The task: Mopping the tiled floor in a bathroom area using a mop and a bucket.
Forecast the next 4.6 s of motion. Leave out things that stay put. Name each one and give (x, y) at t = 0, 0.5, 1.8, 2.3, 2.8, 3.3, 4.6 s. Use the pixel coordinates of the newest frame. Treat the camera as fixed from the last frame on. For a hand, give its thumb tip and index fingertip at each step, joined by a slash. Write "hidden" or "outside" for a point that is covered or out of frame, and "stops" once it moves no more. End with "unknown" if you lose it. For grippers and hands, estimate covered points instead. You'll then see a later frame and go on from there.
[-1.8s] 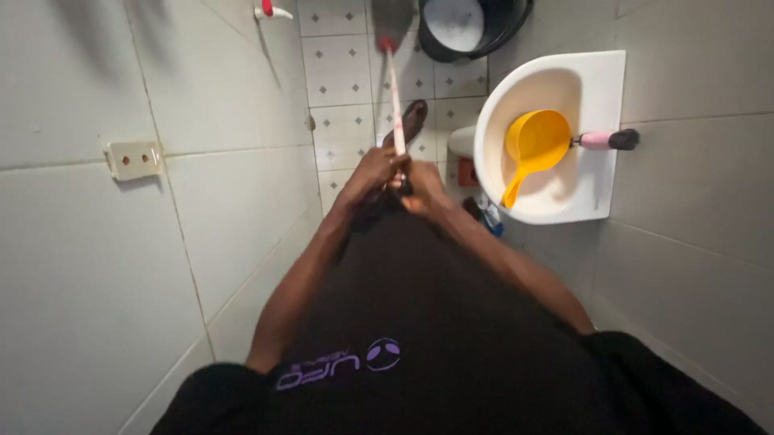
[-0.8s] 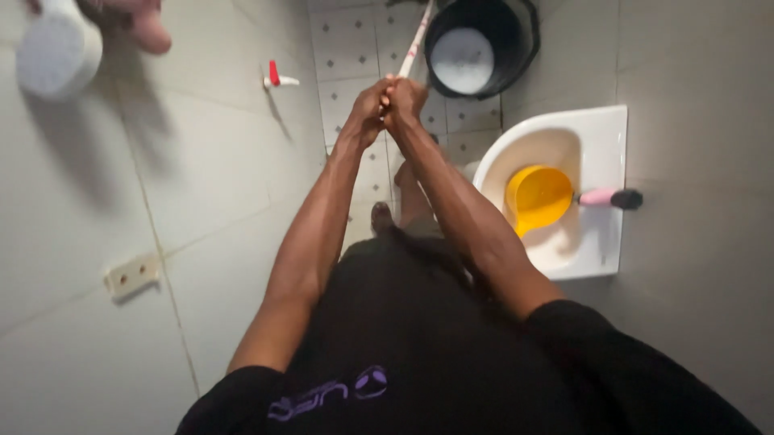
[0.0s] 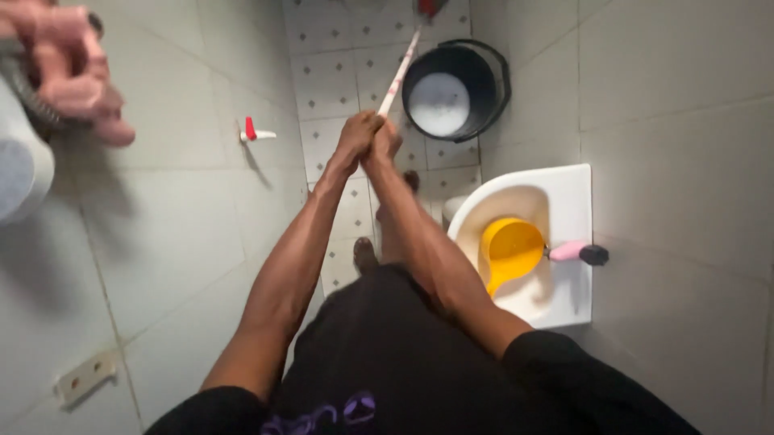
grey string mop with red and white handle: (405, 63) (385, 166) (401, 62) (384, 162) (399, 67) outside (379, 215)
left hand: (381, 116)/(382, 127) (371, 235)/(372, 235) (371, 146)/(369, 142) (395, 243)/(395, 247) (383, 128)/(387, 126) (356, 217)/(355, 212) (404, 265)/(405, 268)
right hand: (379, 117)/(375, 117) (374, 237)/(365, 244) (389, 133)/(382, 134) (396, 254)/(389, 257) (394, 115)/(391, 121) (430, 27)/(424, 27) (398, 278)/(396, 287)

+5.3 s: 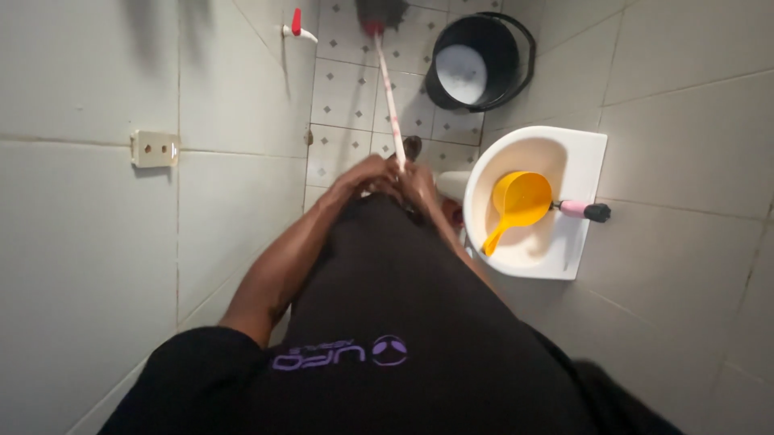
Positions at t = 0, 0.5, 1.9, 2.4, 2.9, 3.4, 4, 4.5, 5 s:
grey string mop with red and white handle: (386, 79) (371, 136) (368, 30) (366, 118) outside outside outside (386, 57) (382, 37)
left hand: (393, 168)/(400, 170) (409, 205)/(414, 207) (401, 115)/(400, 117) (414, 199)/(413, 197) (371, 88)/(372, 90) (343, 83)/(347, 83) (363, 73)/(367, 69) (419, 136)/(418, 157) (402, 117)/(406, 130)
right hand: (399, 169)/(397, 168) (418, 219)/(412, 211) (403, 126)/(400, 135) (420, 208)/(409, 207) (381, 78)/(380, 75) outside outside (423, 150)/(414, 147) (398, 110)/(394, 116)

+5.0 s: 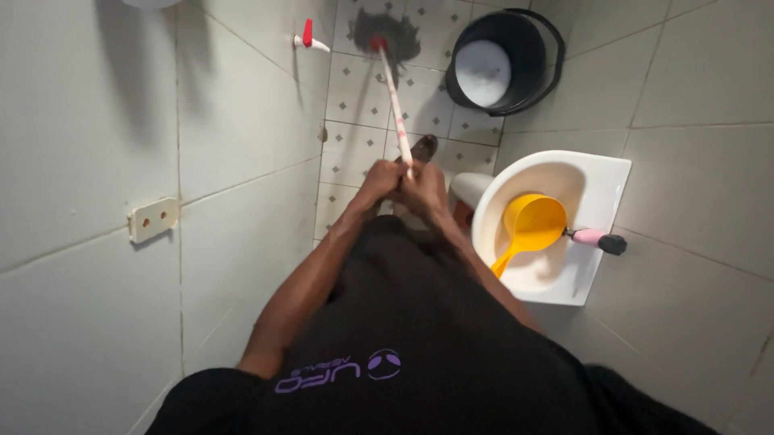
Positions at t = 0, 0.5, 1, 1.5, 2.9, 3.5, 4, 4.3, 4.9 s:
grey string mop with red and white handle: (392, 91) outside (414, 81) (404, 215) (416, 125) (405, 209) (417, 145) (425, 95) (424, 136)
left hand: (410, 169)/(413, 180) (374, 119)/(376, 119) (413, 170)/(416, 171) (437, 266)/(429, 274) (418, 200)/(419, 213) (419, 276)/(427, 279) (423, 216)/(425, 226) (417, 128)/(418, 131) (428, 220)/(428, 203)
right hand: (406, 169)/(401, 173) (387, 48)/(394, 48) (436, 187)/(443, 178) (450, 313)/(447, 309) (411, 210)/(409, 213) (423, 286)/(416, 290) (412, 221)/(408, 223) (404, 134)/(414, 141) (412, 220)/(407, 218)

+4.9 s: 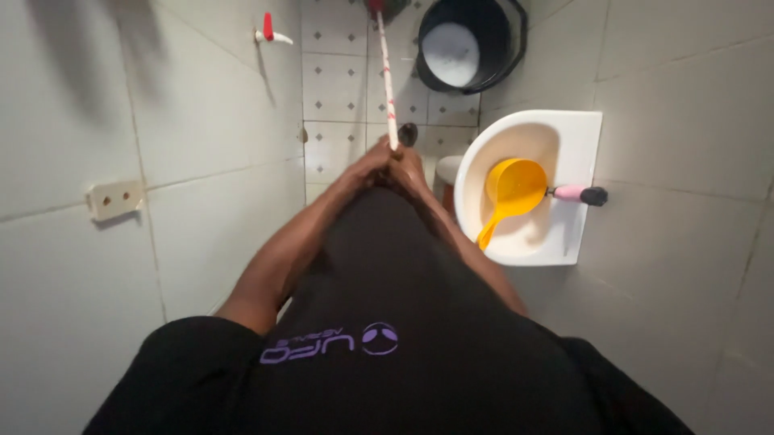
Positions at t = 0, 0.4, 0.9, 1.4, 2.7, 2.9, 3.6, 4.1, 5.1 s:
grey string mop with red and white handle: (386, 66) (373, 138) (345, 70) outside (335, 127) (332, 117) (313, 45) (331, 39) (316, 89)
left hand: (404, 155)/(402, 140) (436, 219)/(445, 219) (394, 147)/(393, 130) (365, 79)/(362, 76) (413, 191)/(407, 193) (413, 177)/(400, 171) (381, 124)/(380, 121) (368, 116)/(354, 108) (375, 157)/(375, 160)
right hand: (387, 154)/(382, 155) (425, 218)/(419, 224) (381, 160)/(384, 161) (342, 91)/(350, 99) (398, 203)/(400, 190) (403, 185)/(399, 175) (374, 134)/(369, 129) (360, 131)/(363, 131) (363, 169)/(359, 171)

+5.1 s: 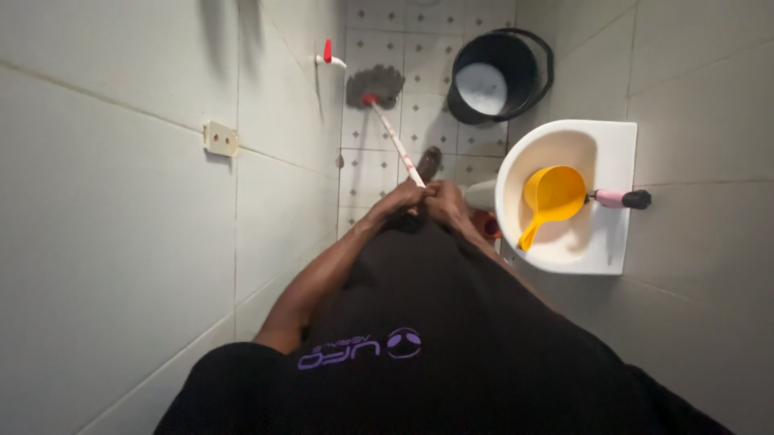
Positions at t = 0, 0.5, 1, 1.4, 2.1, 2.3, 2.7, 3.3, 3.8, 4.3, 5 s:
grey string mop with red and white handle: (388, 127) (399, 16) outside outside (428, 75) (429, 92) (413, 19) outside outside (444, 85) (505, 3)
left hand: (435, 190)/(434, 193) (415, 89)/(418, 96) outside/(401, 1) (397, 37)/(398, 37) (466, 143)/(468, 147) (465, 155)/(463, 163) (429, 93)/(434, 97) (391, 88)/(392, 75) (413, 85)/(413, 82) (460, 143)/(460, 141) (416, 113)/(414, 111)
right hand: (428, 198)/(423, 200) (413, 98)/(420, 99) outside outside (479, 165)/(476, 156) (479, 170)/(479, 165) (432, 92)/(433, 102) outside (416, 12)/(420, 12) (479, 183)/(481, 185) (477, 61)/(472, 65)

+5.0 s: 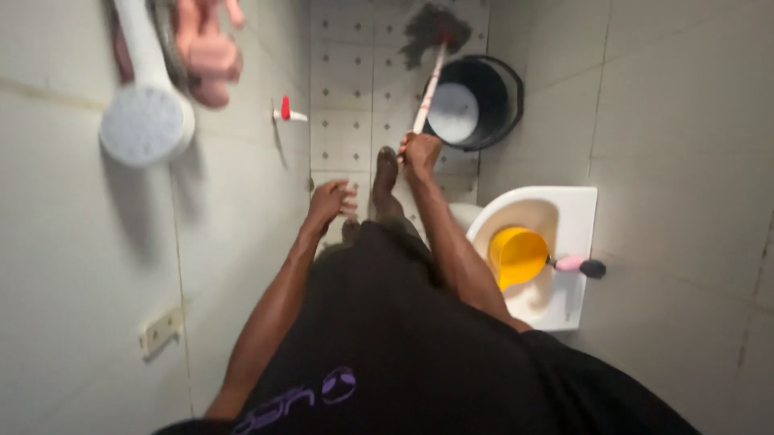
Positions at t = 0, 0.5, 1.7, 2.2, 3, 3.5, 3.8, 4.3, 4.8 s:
grey string mop with red and white handle: (435, 75) outside (425, 130) (419, 156) outside outside outside (424, 131) (433, 83)
left hand: (347, 188)/(348, 181) (340, 162)/(341, 158) (412, 192)/(413, 192) (413, 209)/(407, 214) (456, 3)/outside (447, 21)/(437, 18) (445, 32)/(448, 44) (419, 214)/(410, 209) (417, 146)/(419, 155)
right hand: (410, 133)/(405, 136) outside (401, 216)/(394, 221) (396, 225)/(390, 238) outside outside (437, 43)/(433, 56) (408, 221)/(402, 218) (417, 151)/(408, 159)

